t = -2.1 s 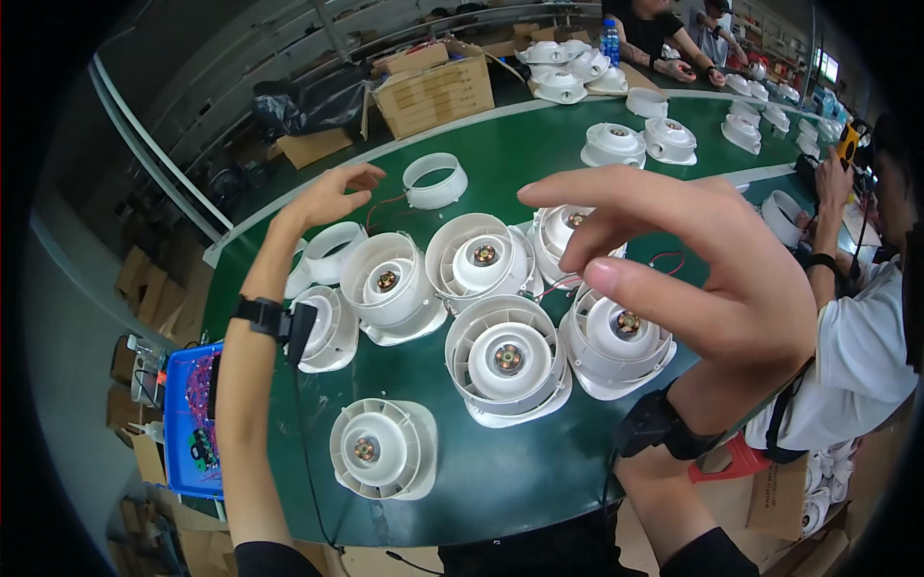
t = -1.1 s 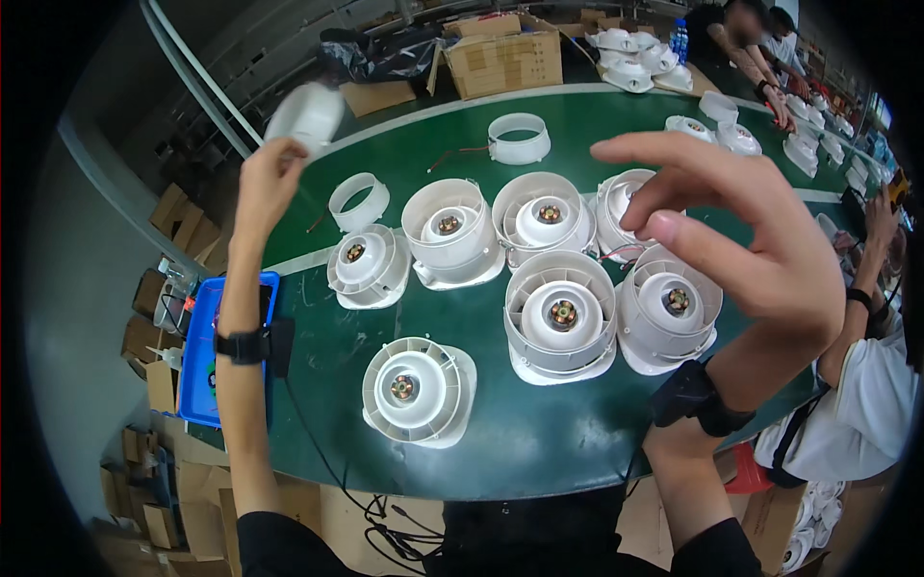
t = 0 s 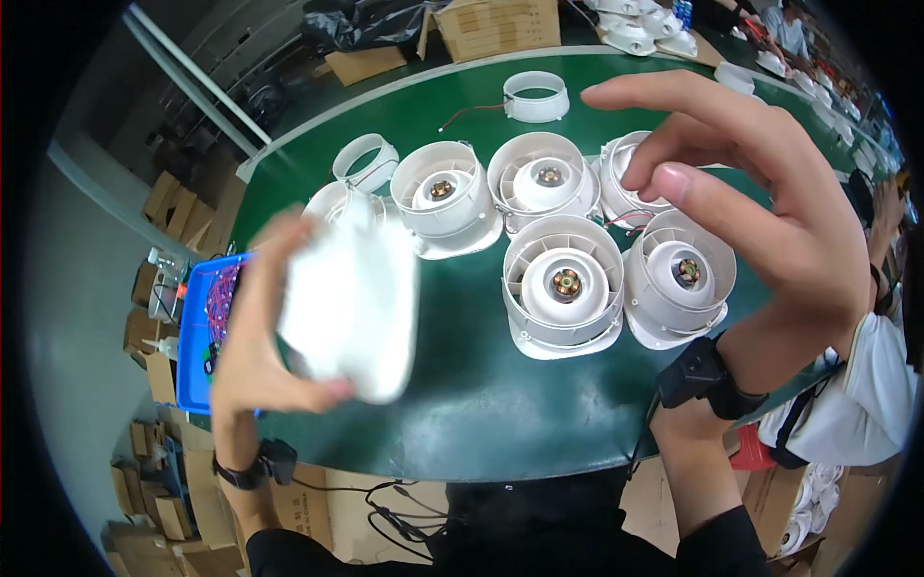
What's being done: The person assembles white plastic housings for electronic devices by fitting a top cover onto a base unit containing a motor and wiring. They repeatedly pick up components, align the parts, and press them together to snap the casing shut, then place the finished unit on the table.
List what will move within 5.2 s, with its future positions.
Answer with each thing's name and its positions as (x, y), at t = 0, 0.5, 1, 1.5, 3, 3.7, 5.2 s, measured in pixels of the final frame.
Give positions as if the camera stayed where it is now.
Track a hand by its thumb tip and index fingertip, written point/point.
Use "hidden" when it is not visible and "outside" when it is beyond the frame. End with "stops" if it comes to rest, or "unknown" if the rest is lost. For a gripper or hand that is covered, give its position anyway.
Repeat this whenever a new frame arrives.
white plastic ring cover with red wire: (335, 203) (335, 203) (335, 203) (306, 246) (380, 147) (441, 129) (446, 149)
white square motor base unit: (351, 303) (405, 97) (377, 156) stops
left hand: (348, 375)/(307, 221) (410, 80)/(399, 65) (388, 148)/(375, 104) (309, 232)/(318, 212) (375, 208)/(325, 63) (466, 243)/(361, 79) (363, 143)/(346, 82)
right hand: (679, 186)/(603, 104) (653, 178)/(599, 110) (632, 173)/(583, 110) (633, 184)/(572, 113) (416, 213)/(367, 164) (426, 290)/(381, 189) (434, 237)/(412, 197)

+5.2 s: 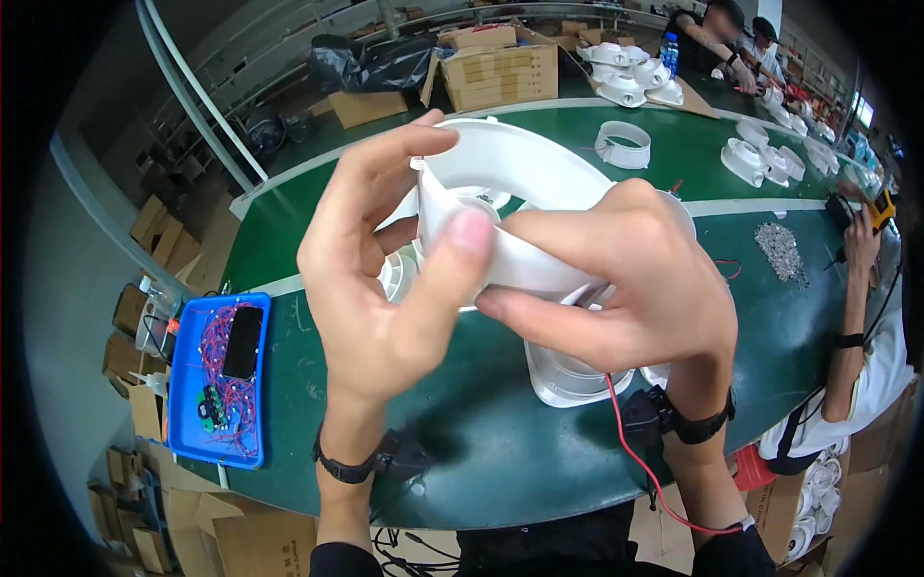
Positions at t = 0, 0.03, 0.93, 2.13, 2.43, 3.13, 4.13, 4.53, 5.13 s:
white plastic ring cover with red wire: (513, 209) (513, 206) (504, 217) (485, 236) (457, 219) (486, 226) (481, 225) (491, 224) (496, 222)
left hand: (471, 201)/(431, 124) (486, 218)/(439, 125) (508, 225)/(460, 109) (412, 175)/(400, 107) (470, 275)/(409, 105) (423, 176)/(420, 114) (470, 249)/(454, 139) stops
right hand: (519, 304)/(500, 262) (521, 304)/(506, 265) (517, 311)/(506, 266) (533, 337)/(543, 310) (537, 337)/(511, 302) (556, 295)/(497, 276) (563, 276)/(510, 260) (568, 277)/(512, 258) (576, 276)/(525, 258)

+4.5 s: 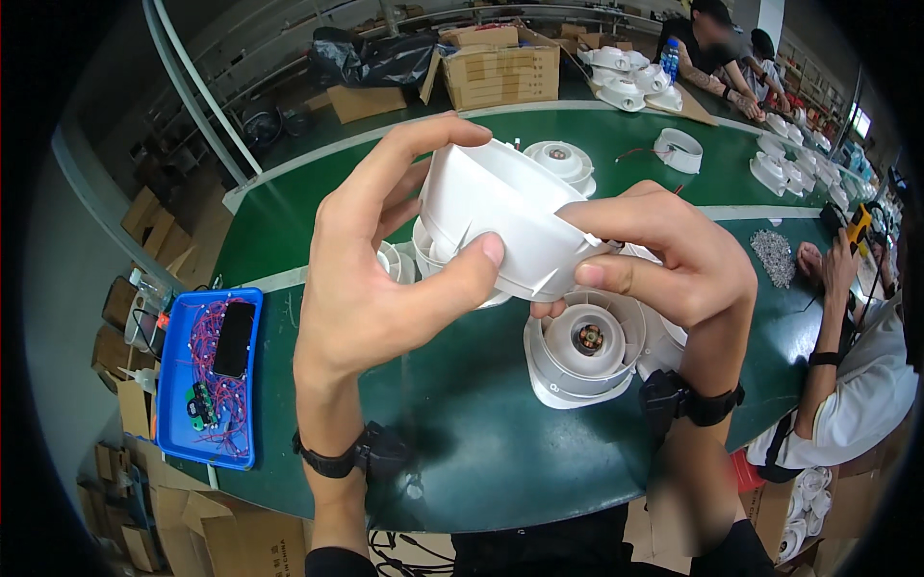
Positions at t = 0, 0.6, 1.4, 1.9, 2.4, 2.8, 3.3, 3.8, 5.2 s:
white plastic ring cover with red wire: (508, 221) (513, 220) (511, 233) (515, 234) (515, 229) (511, 223) (503, 209) (472, 257) (324, 212)
white square motor base unit: (394, 264) (394, 264) (394, 264) (394, 264) (394, 264) (394, 264) (394, 264) (394, 264) (393, 204)
left hand: (488, 243)/(474, 135) (491, 242)/(469, 136) (483, 253)/(478, 152) (491, 258)/(481, 158) (496, 262)/(476, 162) (399, 156)/(418, 128) (525, 237)/(465, 116) (405, 278)/(405, 249) (354, 212)/(356, 216)
right hand: (585, 278)/(527, 257) (593, 277)/(540, 258) (586, 287)/(534, 273) (590, 292)/(536, 274) (589, 293)/(531, 273) (593, 285)/(537, 265) (576, 271)/(525, 254) (548, 256)/(504, 234) (538, 264)/(496, 244)

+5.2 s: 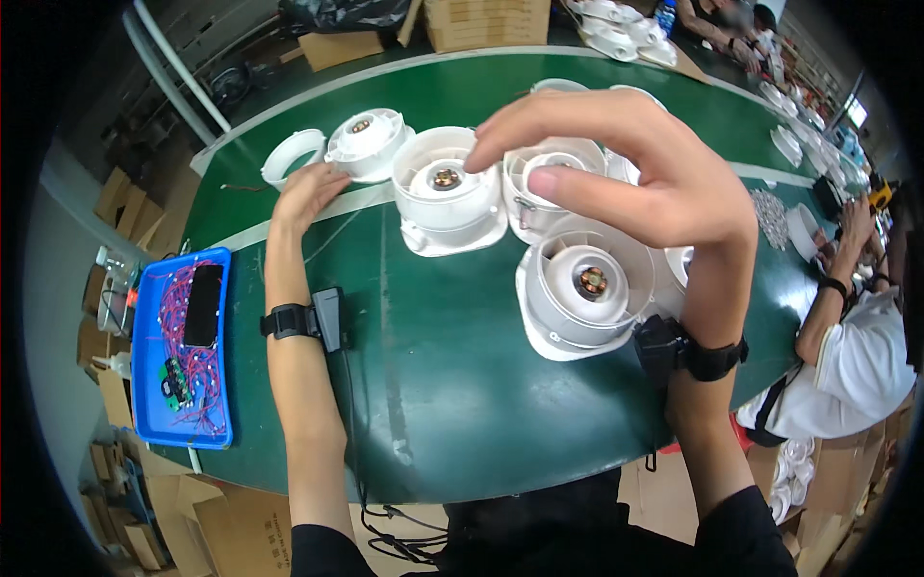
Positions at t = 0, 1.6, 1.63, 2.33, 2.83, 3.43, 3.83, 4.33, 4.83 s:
white square motor base unit: (368, 146) hidden hidden (463, 30) stops
white plastic ring cover with red wire: (448, 180) (449, 120) (453, 116) (446, 96) (468, 124) (513, 114) (538, 143) (463, 132) (460, 88)
left hand: (325, 157)/(328, 162) (359, 71)/outside (380, 71)/outside (512, 159)/(409, 2) (385, 24)/(429, 34) (398, 30)/(458, 26) (532, 268)/outside (434, 113)/(395, 59) (553, 166)/outside
right hand: (546, 184)/(493, 161) (512, 205)/(448, 77) (515, 239)/(450, 92) (486, 160)/(480, 214) (519, 167)/(495, 230) (595, 178)/(575, 231) (661, 150)/(664, 227) (504, 197)/(498, 123) (527, 209)/(510, 150)

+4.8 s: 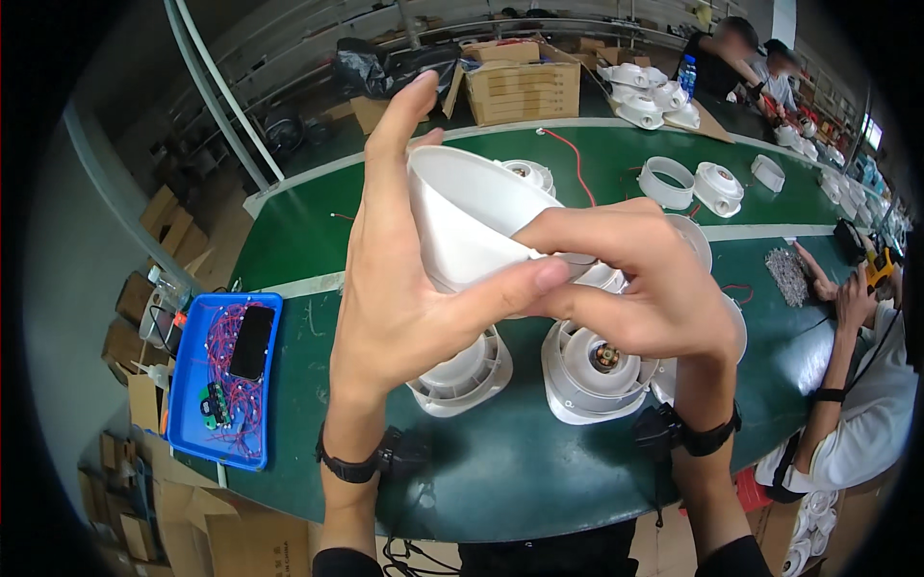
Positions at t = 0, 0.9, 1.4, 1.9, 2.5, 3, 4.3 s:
white plastic ring cover with red wire: (488, 224) (438, 239) (519, 208) (530, 241) (524, 236) (571, 213) (566, 230)
left hand: (553, 280)/(418, 81) (309, 260)/(383, 86) (553, 262)/(475, 84) (548, 240)/(488, 111) (530, 203)/(490, 131) (501, 189)/(473, 145) (498, 191)/(488, 158)
right hand: (536, 308)/(525, 264) (579, 351)/(549, 320) (536, 239)/(527, 203) (587, 202)/(539, 222) (552, 209)/(579, 234) (680, 134)/(659, 205) (652, 214)/(615, 194)

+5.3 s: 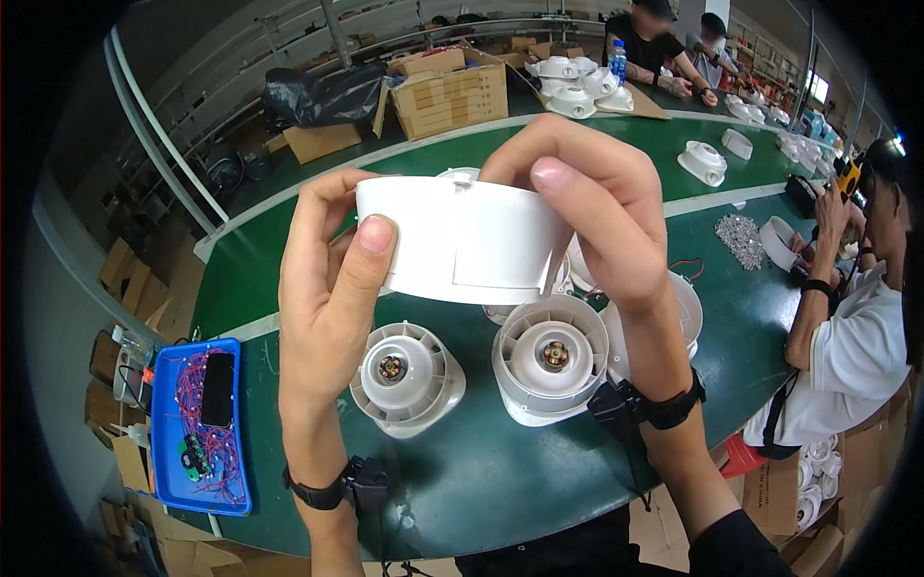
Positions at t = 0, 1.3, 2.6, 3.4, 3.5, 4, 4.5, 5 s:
white plastic ring cover with red wire: (462, 239) (455, 232) (449, 239) (442, 242) (442, 240) (438, 237) (439, 236) (430, 229)
left hand: (373, 209)/(384, 178) (357, 196)/(398, 186) (343, 208)/(338, 209) (387, 230)/(381, 220) (386, 232)/(383, 219) (382, 233)/(379, 222) (378, 233)/(373, 222) (309, 206)/(301, 204)
right hand: (526, 180)/(497, 188) (497, 180)/(448, 114) (466, 170)/(454, 128) (466, 162)/(446, 137) (467, 162)/(446, 137) (456, 165)/(440, 133) (458, 166)/(446, 130) (450, 182)/(445, 137)

